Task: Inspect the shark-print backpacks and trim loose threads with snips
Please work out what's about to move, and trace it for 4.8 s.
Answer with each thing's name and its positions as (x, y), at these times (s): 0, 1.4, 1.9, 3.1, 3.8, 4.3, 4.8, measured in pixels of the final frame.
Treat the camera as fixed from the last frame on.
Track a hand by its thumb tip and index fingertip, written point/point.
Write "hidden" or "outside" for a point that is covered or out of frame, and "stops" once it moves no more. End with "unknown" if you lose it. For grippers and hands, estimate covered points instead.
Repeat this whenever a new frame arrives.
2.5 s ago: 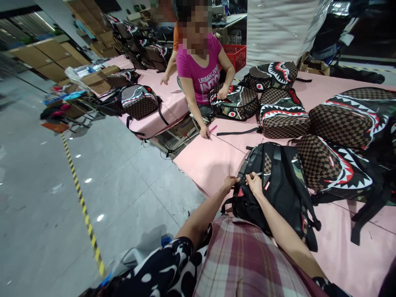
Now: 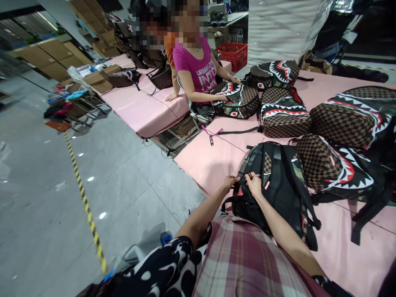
black thread snips: (251, 176) (251, 175) (252, 176) (253, 179) (253, 193) (270, 192) (327, 247)
thin silver pen: (257, 175) (258, 174) (258, 175) (259, 176) (255, 186) (218, 158) (227, 149)
left hand: (243, 177)/(238, 181) (243, 177)/(238, 181) (243, 177)/(239, 181) (239, 176)/(237, 180) (247, 198)/(248, 199) (223, 163)/(223, 167) (252, 195)/(250, 180)
right hand: (247, 175)/(247, 179) (247, 175)/(247, 179) (247, 176)/(246, 180) (250, 174)/(251, 178) (244, 190)/(247, 200) (263, 188)/(263, 188) (312, 230)/(321, 236)

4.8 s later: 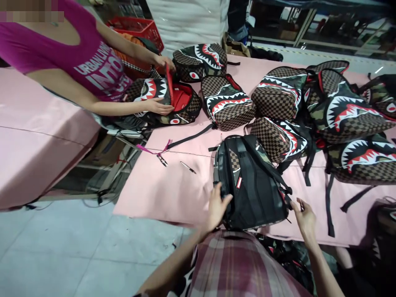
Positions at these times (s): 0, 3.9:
shark-print backpack with black padded back: (249, 183) (229, 93)
left hand: (237, 202)/(228, 186) (210, 107)/(208, 103)
right hand: (289, 200)/(294, 198) (267, 133)/(264, 132)

